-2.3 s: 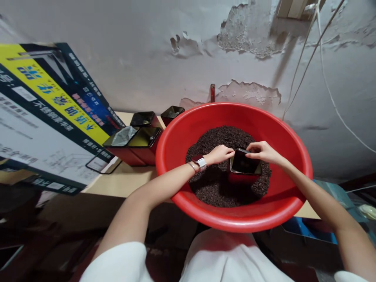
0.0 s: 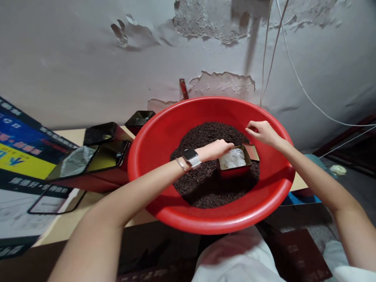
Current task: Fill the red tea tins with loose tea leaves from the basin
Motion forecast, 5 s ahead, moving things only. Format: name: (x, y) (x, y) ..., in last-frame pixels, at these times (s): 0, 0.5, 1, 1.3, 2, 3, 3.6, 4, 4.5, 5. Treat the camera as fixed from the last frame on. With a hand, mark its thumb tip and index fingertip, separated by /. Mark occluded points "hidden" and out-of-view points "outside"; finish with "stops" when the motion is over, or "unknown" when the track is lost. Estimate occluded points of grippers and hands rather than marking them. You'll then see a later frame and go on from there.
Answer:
clear plastic liner bag: (233, 159) (236, 152) (231, 149) (232, 145) (235, 155) (234, 158) stops
left hand: (228, 151)/(229, 154) (240, 159)/(235, 154) (225, 131)/(224, 133) (222, 141)/(221, 132) (222, 155)/(224, 158) (231, 176)/(232, 149) (233, 174)/(230, 150) (228, 175)/(223, 151) (220, 151)/(216, 153) (216, 161)/(217, 171)
right hand: (245, 132)/(246, 133) (239, 145)/(238, 140) (240, 147)/(243, 150) (241, 137)/(248, 144) (246, 154)/(245, 157) (245, 165)/(240, 150) (246, 170)/(239, 149) (245, 171)/(238, 152) (251, 147)/(252, 150) (250, 162)/(253, 168)

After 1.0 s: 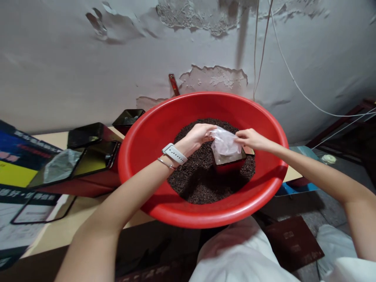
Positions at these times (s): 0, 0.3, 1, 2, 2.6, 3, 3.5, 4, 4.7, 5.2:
clear plastic liner bag: (226, 144) (226, 140) (229, 150) (229, 154) (228, 154) (228, 154) (229, 154) (228, 154) stops
left hand: (218, 127)/(217, 129) (216, 137)/(214, 127) (217, 151)/(219, 154) (227, 171)/(227, 144) (229, 169)/(225, 146) (224, 171)/(218, 148) (215, 147)/(211, 150) (211, 157)/(213, 167) (218, 164)/(218, 169) (209, 168)/(211, 172)
right hand: (234, 142)/(238, 144) (235, 132)/(242, 139) (240, 149)/(240, 152) (241, 160)/(235, 145) (242, 164)/(234, 144) (240, 165)/(233, 147) (246, 142)/(247, 145) (246, 157)/(248, 162) (240, 143)/(241, 146) unknown

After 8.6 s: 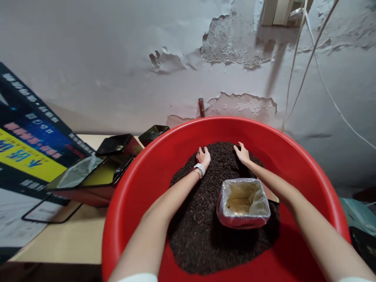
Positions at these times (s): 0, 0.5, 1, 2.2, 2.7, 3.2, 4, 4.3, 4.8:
left hand: (205, 148)/(201, 148) (218, 144)/(219, 145) (217, 146)/(217, 150) (245, 167)/(252, 180) (206, 160)/(202, 158) (233, 162)/(230, 149) (245, 160)/(242, 162) (248, 167)/(250, 171) (255, 206)/(256, 204)
right hand: (236, 147)/(239, 143) (225, 146)/(225, 143) (233, 149)/(232, 151) (249, 137)/(240, 143) (234, 184)/(234, 191) (239, 152)/(238, 164) (255, 137)/(253, 143) (254, 138)/(253, 144) (233, 170)/(235, 154)

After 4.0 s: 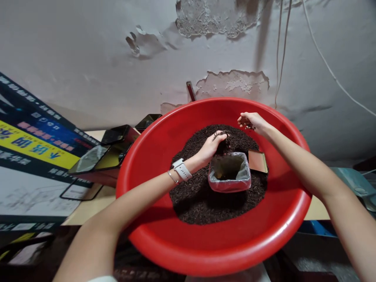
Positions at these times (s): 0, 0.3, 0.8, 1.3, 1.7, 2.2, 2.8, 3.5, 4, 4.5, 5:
left hand: (226, 135)/(226, 138) (228, 141)/(233, 145) (238, 174)/(241, 173) (239, 174)/(240, 175) (223, 143)/(228, 146) (196, 119)/(201, 122) (211, 151)/(215, 153) (199, 139)/(200, 136) (196, 133)/(195, 128) (184, 127)/(186, 126) (180, 124)/(178, 118)
right hand: (242, 115)/(240, 120) (241, 116)/(239, 122) (224, 149)/(227, 134) (220, 150)/(217, 139) (220, 139)/(218, 133) (226, 160)/(219, 153) (220, 139)/(222, 138) (226, 150)/(230, 139) (220, 147)/(218, 142) (215, 141)/(222, 143) (208, 133)/(208, 126)

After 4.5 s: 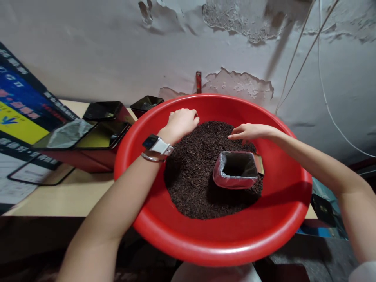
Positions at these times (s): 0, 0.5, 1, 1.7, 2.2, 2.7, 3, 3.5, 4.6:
left hand: (197, 118)/(197, 117) (195, 114)/(192, 108) (199, 121)/(196, 118) (207, 132)/(204, 131) (200, 126)/(198, 125) (207, 128)/(204, 128) (202, 128)/(199, 127) (201, 130)/(198, 129) (206, 135)/(202, 135)
right hand: (227, 138)/(231, 141) (209, 129)/(210, 122) (219, 138)/(219, 133) (235, 153)/(232, 145) (218, 156)/(202, 143) (216, 146)/(205, 140) (231, 142)/(220, 134) (232, 146)/(225, 138) (240, 158)/(227, 149)

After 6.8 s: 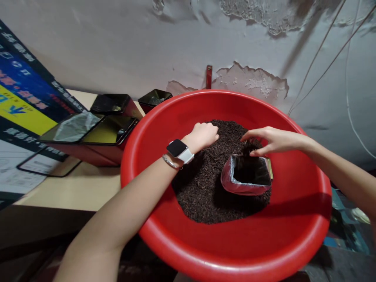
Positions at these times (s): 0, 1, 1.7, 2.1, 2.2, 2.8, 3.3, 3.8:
left hand: (217, 135)/(213, 135) (263, 146)/(260, 139) (235, 140)/(238, 138) (246, 149)/(248, 143) (242, 157)/(248, 148) (256, 145)/(261, 139) (220, 131)/(212, 125) (223, 135)/(220, 127)
right hand: (251, 152)/(241, 143) (264, 129)/(260, 130) (255, 138)/(252, 139) (255, 137)/(252, 138) (254, 139)/(251, 140) (259, 132)/(255, 135) (248, 140)/(252, 136) (231, 138)/(235, 129)

